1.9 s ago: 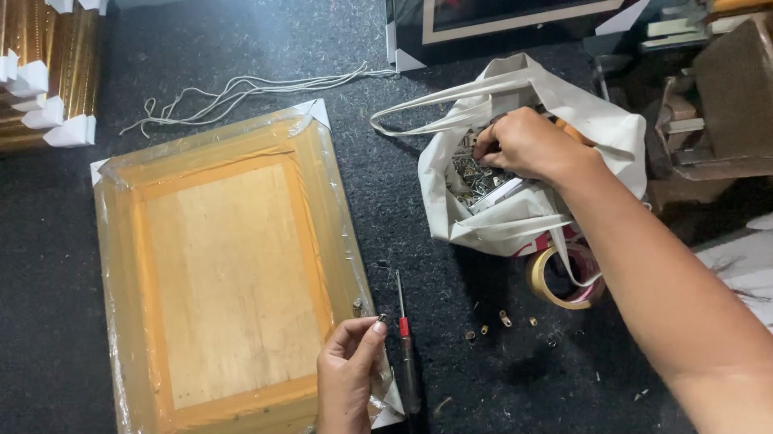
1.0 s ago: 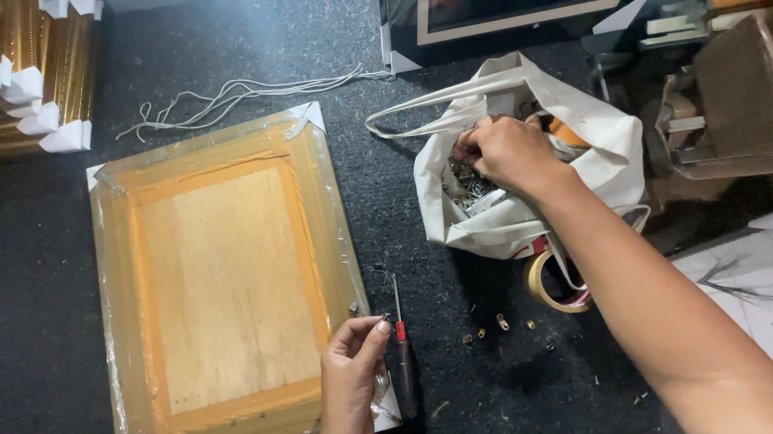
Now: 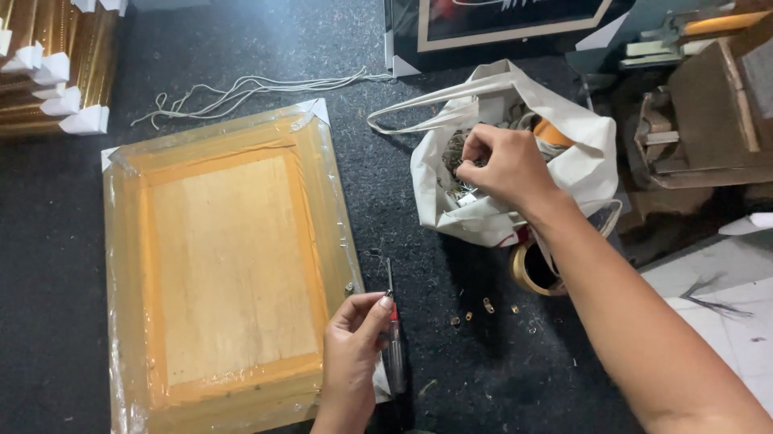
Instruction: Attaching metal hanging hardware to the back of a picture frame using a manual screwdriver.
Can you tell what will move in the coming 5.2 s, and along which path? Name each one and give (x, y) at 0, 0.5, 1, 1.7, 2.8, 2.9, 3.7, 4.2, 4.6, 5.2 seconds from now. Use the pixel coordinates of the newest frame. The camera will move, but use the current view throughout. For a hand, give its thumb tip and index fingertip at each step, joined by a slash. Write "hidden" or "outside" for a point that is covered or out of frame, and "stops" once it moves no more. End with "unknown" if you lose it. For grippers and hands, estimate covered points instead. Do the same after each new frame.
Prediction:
small metal hanger: (389, 294) (398, 306) (330, 360) (325, 351) (299, 388) (299, 387) (297, 404) (311, 405) (305, 394) (291, 410)
small screw: (458, 172) (464, 214) (501, 157) (329, 378) (326, 366) (323, 365) (318, 383) (328, 388) (315, 386) (308, 393)
left hand: (388, 300)/(388, 300) (394, 319)/(390, 311) (324, 375)/(324, 362) (316, 371)/(320, 347) (277, 429)/(266, 417) (273, 426)/(261, 420) (278, 431)/outside (300, 433)/outside (299, 414)/(291, 398) outside
right hand: (465, 168)/(466, 165) (464, 223)/(464, 213) (498, 167)/(497, 158) (331, 403)/(350, 361) (326, 383)/(334, 356) (323, 383)/(332, 356) (318, 394)/(321, 375) (333, 393)/(332, 378) (311, 405)/(326, 376) (303, 407)/(315, 384)

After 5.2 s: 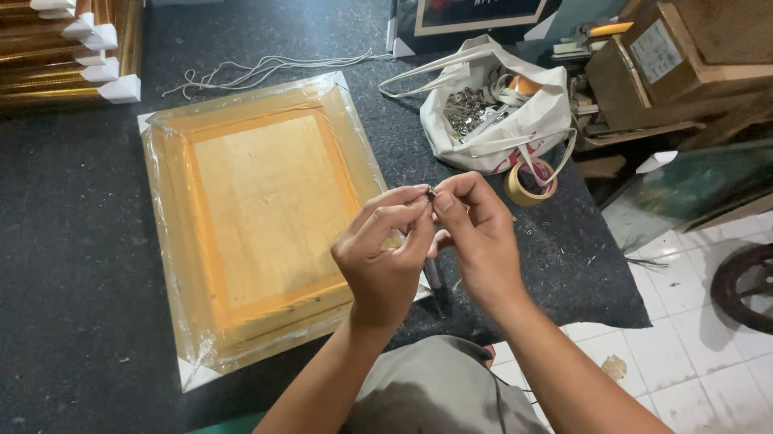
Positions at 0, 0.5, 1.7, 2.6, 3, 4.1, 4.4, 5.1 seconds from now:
screwdriver with red collar: (431, 270) (431, 270) (431, 270) (422, 232) (426, 225) (307, 275) (246, 289) (159, 315)
small metal hanger: (431, 193) (428, 194) (422, 191) (383, 207) (365, 220) (199, 299) (136, 303) (128, 281)
small screw: (434, 193) (431, 192) (425, 191) (383, 207) (365, 220) (198, 298) (136, 303) (128, 281)
left hand: (429, 205)/(428, 200) (427, 204)/(422, 197) (421, 199)/(412, 191) (385, 217)/(382, 218) (368, 227)/(359, 223) (199, 303)/(196, 300) (136, 309)/(132, 304) (119, 284)/(129, 278)
right hand: (437, 192)/(432, 195) (438, 188)/(434, 195) (436, 194)/(431, 193) (426, 243)/(432, 232) (429, 239)/(427, 229) (319, 286)/(309, 267) (266, 299)/(255, 283) (195, 330)/(179, 303)

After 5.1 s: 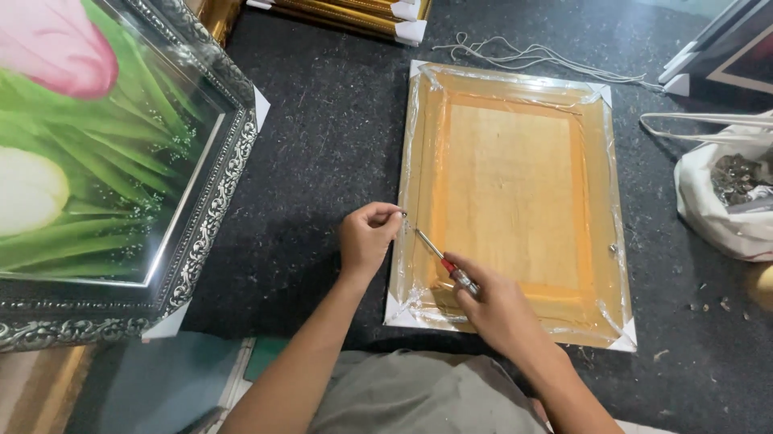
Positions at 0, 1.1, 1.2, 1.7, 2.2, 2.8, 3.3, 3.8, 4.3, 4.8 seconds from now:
screwdriver with red collar: (448, 265) (439, 229) (452, 235) (455, 265) (446, 263) (446, 264) (444, 260) (438, 238) (428, 231) (425, 227)
small metal hanger: (403, 215) (400, 217) (400, 216) (407, 222) (409, 225) (409, 226) (406, 227) (411, 231) (403, 236) (402, 238)
small screw: (403, 215) (400, 217) (400, 216) (407, 220) (409, 225) (410, 226) (407, 228) (413, 230) (405, 234) (403, 237)
left hand: (398, 214)/(403, 212) (396, 221)/(397, 215) (394, 221)/(396, 215) (400, 224)/(404, 218) (402, 227)/(405, 219) (406, 231)/(407, 222) (402, 230)/(403, 223) (407, 231)/(409, 224) stops
right hand: (463, 292)/(445, 257) (453, 230)/(443, 230) (468, 239)/(455, 236) (466, 286)/(451, 257) (454, 284)/(442, 255) (454, 290)/(441, 255) (454, 278)/(450, 255) (469, 248)/(456, 230) (457, 227)/(441, 223) (445, 222)/(435, 222)

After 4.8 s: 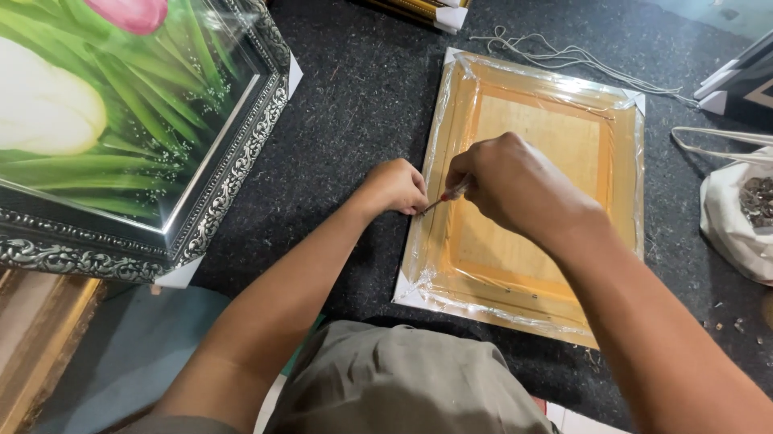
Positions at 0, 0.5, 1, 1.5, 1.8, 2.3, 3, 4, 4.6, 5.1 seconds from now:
right hand: (468, 194)/(458, 192) (470, 200)/(481, 169) (459, 177)/(488, 198) (467, 185)/(483, 196) (496, 202)/(465, 195) (494, 204)/(458, 186) (462, 185)/(458, 200) (481, 190)/(461, 191) (466, 189)/(453, 191) (477, 186)/(460, 184)

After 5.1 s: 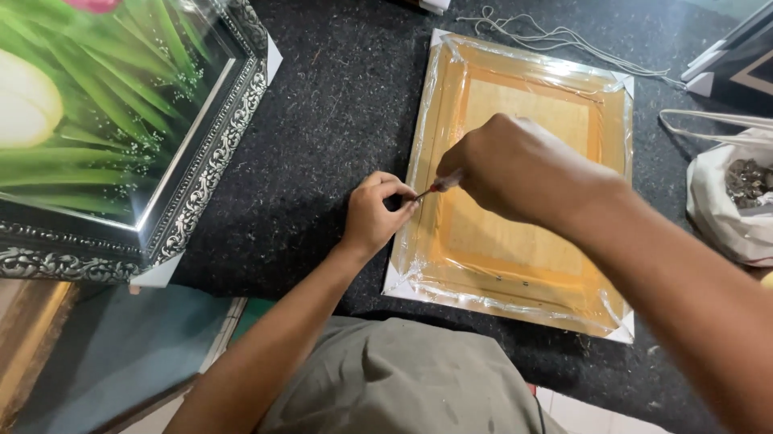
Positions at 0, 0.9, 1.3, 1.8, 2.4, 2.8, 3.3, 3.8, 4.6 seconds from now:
left hand: (412, 204)/(415, 197) (416, 209)/(405, 181) (417, 209)/(407, 183) (417, 207)/(408, 184) (417, 207)/(409, 184) (417, 206)/(417, 196) (416, 206)/(417, 198) (415, 208)/(416, 195) (417, 208)/(406, 177)
right hand: (468, 178)/(450, 176) (437, 188)/(479, 189) (454, 172)/(456, 182) (459, 179)/(454, 173) (464, 187)/(450, 191) (487, 183)/(456, 174) (464, 204)/(471, 176) (452, 185)/(479, 183) (479, 174)/(454, 176)

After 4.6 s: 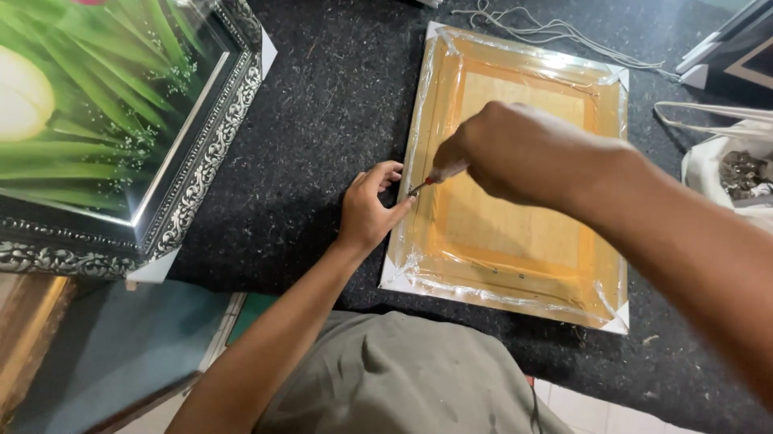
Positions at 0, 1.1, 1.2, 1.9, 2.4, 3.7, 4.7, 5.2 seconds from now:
screwdriver with red collar: (430, 180) (435, 177) (443, 173) (446, 199) (484, 197) (456, 217) (453, 206) (440, 188)
left hand: (412, 200)/(400, 169) (414, 198)/(408, 173) (416, 198)/(409, 174) (435, 193)/(432, 194) (434, 199)/(426, 191) (412, 184)/(412, 176) (412, 190)/(414, 179) (407, 189)/(413, 177)
right hand: (471, 164)/(446, 166) (446, 165)/(446, 172) (466, 163)/(463, 166) (459, 223)/(449, 193) (491, 217)/(485, 196) (467, 243)/(457, 215) (487, 240)/(454, 213) (471, 206)/(450, 186)

